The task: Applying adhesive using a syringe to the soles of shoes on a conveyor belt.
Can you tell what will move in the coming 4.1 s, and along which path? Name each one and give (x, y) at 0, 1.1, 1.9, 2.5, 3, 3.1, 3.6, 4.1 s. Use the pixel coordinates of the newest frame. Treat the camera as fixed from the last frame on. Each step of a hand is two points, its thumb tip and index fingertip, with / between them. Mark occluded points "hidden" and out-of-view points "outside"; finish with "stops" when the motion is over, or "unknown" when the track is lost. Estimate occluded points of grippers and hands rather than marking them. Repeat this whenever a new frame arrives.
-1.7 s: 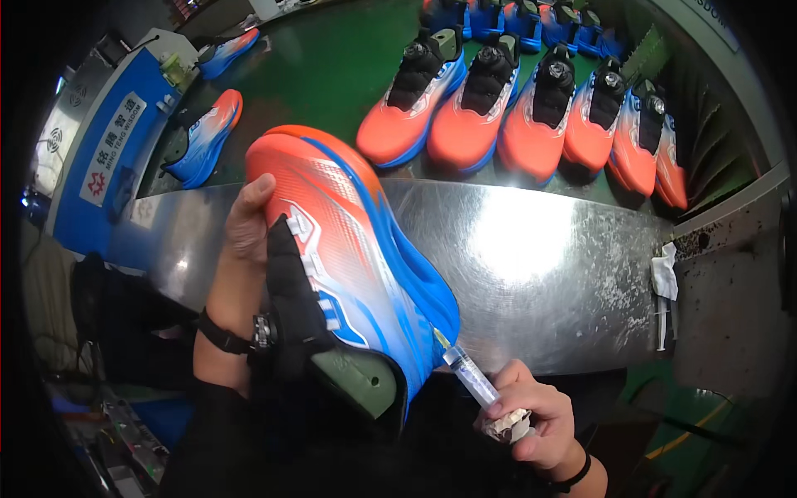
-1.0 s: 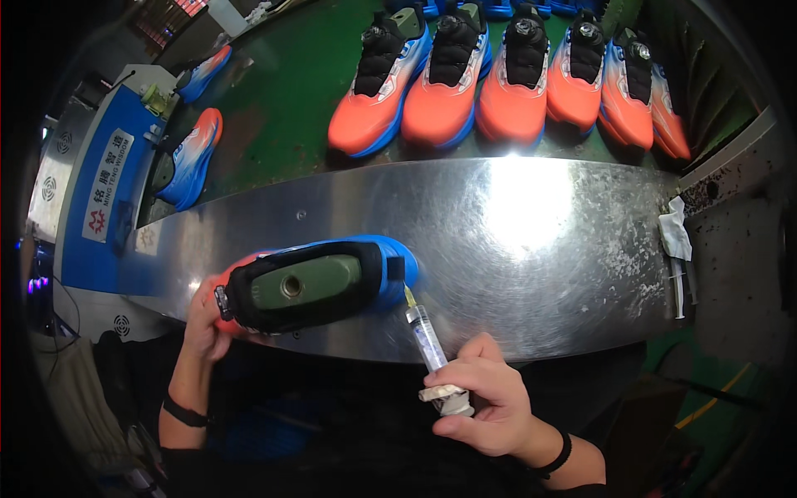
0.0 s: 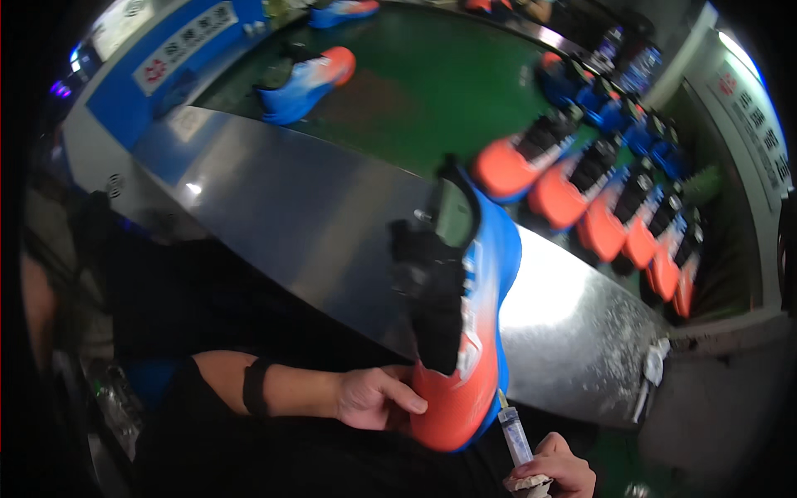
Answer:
syringe with yellow needle: (516, 438) (545, 466) (516, 455) (583, 347) (573, 331) stops
orange and blue sneaker: (458, 305) (518, 318) (523, 306) (413, 299) (452, 117) (481, 118) stops
left hand: (418, 406)/(452, 389) (517, 388)/(537, 385) (533, 374)/(551, 383) (309, 367)/(350, 327) (379, 136)/(391, 131) (425, 129)/(431, 132) (300, 96)/(299, 110) (233, 87)/(235, 101)
right hand: (513, 497)/(515, 472) outside/(527, 492) (475, 478)/(496, 467) (532, 385)/(574, 354) (525, 377)/(560, 340) (524, 378)/(557, 342) (520, 383)/(554, 347) (524, 376)/(558, 342)

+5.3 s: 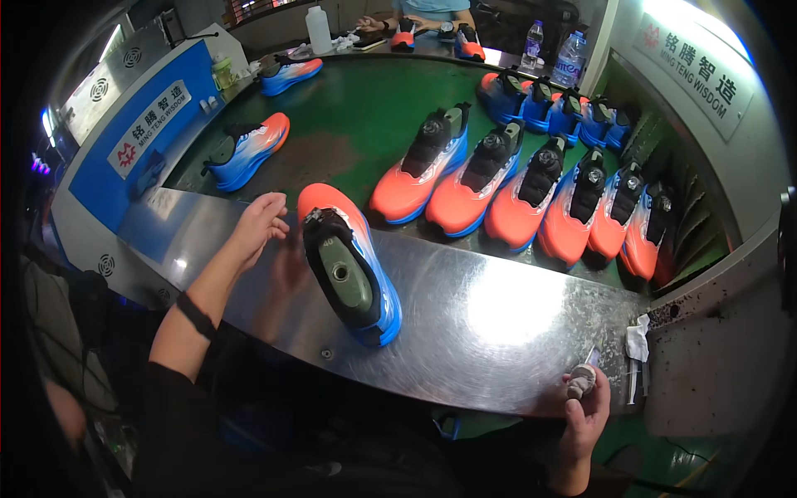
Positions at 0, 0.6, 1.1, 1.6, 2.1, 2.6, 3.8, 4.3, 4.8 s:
syringe with yellow needle: (584, 372) (564, 360) (494, 327) (384, 307) (393, 307) (450, 344) (443, 397) (415, 371) (393, 372)
orange and blue sneaker: (349, 264) (366, 266) (381, 295) (401, 314) (394, 308) (371, 295) (345, 305) (324, 308) (351, 336)
left hand: (277, 193)/(287, 211) (340, 197)/(344, 153) (335, 266)/(371, 198) (337, 330)/(353, 226) (325, 315)/(348, 219) (309, 272)/(347, 201) (279, 220)/(297, 211) (243, 290)/(249, 285) (268, 387)/(307, 361)
right hand: (571, 405)/(589, 365) (544, 413)/(560, 375) (537, 408)/(511, 374) outside/(384, 356) (421, 480)/(412, 355) (461, 396)/(461, 390) (462, 463)/(446, 431) (394, 432)/(404, 396) (380, 438)/(390, 401)

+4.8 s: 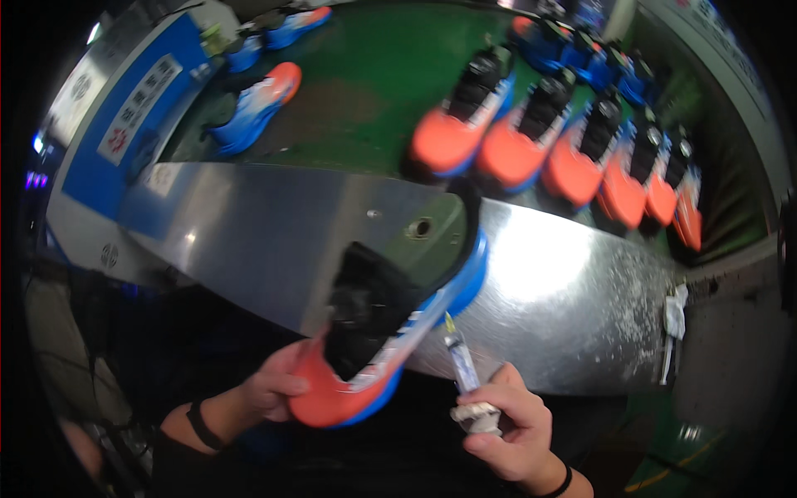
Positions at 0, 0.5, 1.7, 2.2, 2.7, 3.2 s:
syringe with yellow needle: (463, 367) (496, 453) (537, 470) (522, 463) (550, 476) (583, 306)
orange and blue sneaker: (392, 309) (424, 309) (449, 305) (451, 289) (456, 291) (335, 316)
left hand: (308, 390)/(346, 346) (400, 425)/(441, 403) (504, 391)/(531, 379) (506, 383)/(541, 381) (500, 394)/(534, 389) (259, 396)/(294, 341)
right hand: (455, 447)/(459, 399) outside/(495, 493) outside/(509, 497) (487, 489)/(501, 484) outside (532, 363)/(566, 322)

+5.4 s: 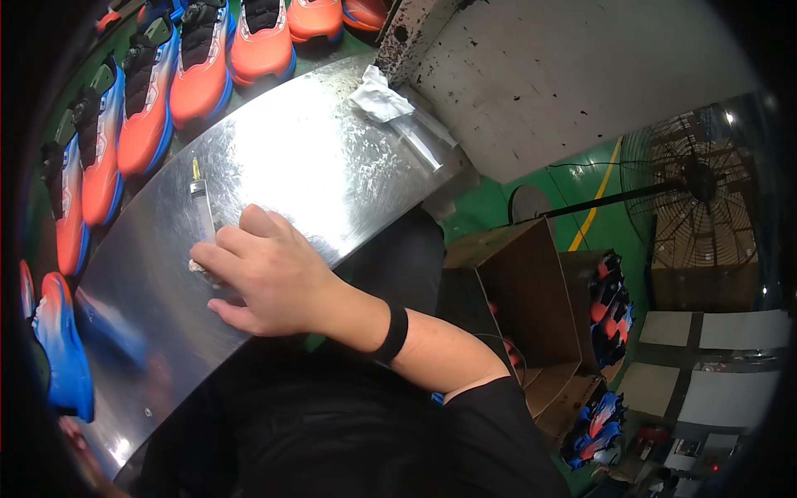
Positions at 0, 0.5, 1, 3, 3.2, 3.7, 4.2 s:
syringe with yellow needle: (203, 218) (280, 201) (233, 209) (84, 288) (121, 287) (176, 336) (203, 338)
orange and blue sneaker: hidden hidden (83, 334) (75, 338) (86, 322) (114, 307) (149, 326)
right hand: (225, 305)/(210, 263) (258, 273)/(265, 217) (223, 302)/(225, 251) (72, 389)/(106, 295) (146, 379)/(149, 297) (230, 401)/(209, 356) (255, 389)/(240, 359)

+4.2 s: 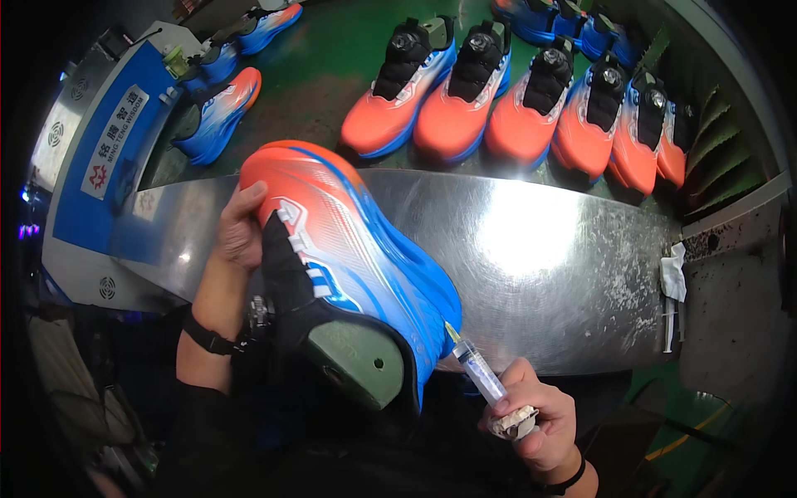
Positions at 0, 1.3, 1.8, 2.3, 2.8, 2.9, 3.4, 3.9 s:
syringe with yellow needle: (483, 377) (401, 369) (452, 468) (517, 488) (512, 484) (505, 487) (486, 481) (475, 470)
orange and blue sneaker: (351, 274) (334, 310) (353, 310) (384, 311) (405, 309) (402, 305) (401, 297) (404, 295)
left hand: (258, 186)/(277, 165) (300, 403)/(335, 359) (371, 424)/(411, 391) (427, 402)/(466, 390) (443, 395)/(481, 382) (442, 395)/(480, 382) (450, 382)/(495, 366) (452, 375)/(498, 367)
right hand: (532, 457)/(492, 411) (407, 448)/(407, 401) outside outside outside outside outside outside

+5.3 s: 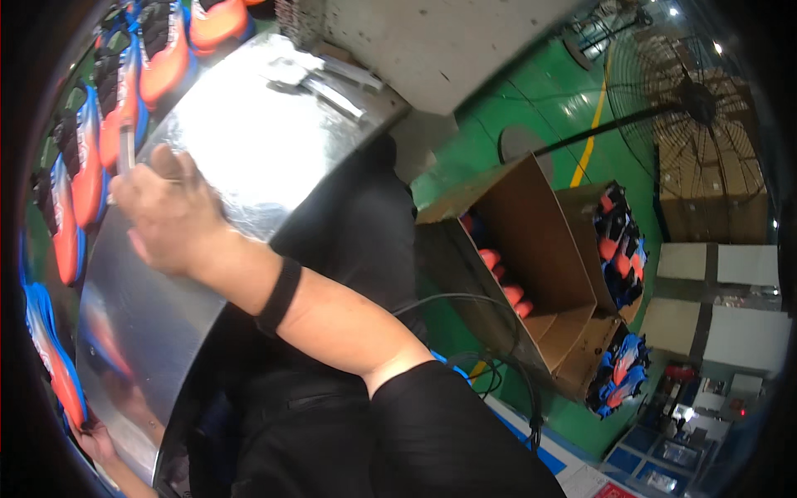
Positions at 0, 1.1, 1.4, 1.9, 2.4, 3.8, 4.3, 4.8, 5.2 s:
syringe with yellow needle: (126, 156) (238, 90) (280, 75) (300, 91) (298, 91) hidden hidden hidden hidden
orange and blue sneaker: (56, 355) (49, 294) (58, 213) (74, 181) (67, 189) stops
orange and blue sneaker: (54, 350) (54, 350) (54, 350) (54, 350) (54, 350) (54, 350) (166, 209) (156, 195) (169, 175)
right hand: (134, 229)/(123, 192) (315, 113)/(304, 60) (287, 145)/(265, 99) (306, 153)/(294, 108) (308, 156)/(290, 109) (323, 113)/(315, 88) (302, 111)/(293, 88) (271, 105)/(268, 67) (335, 105)/(332, 73)

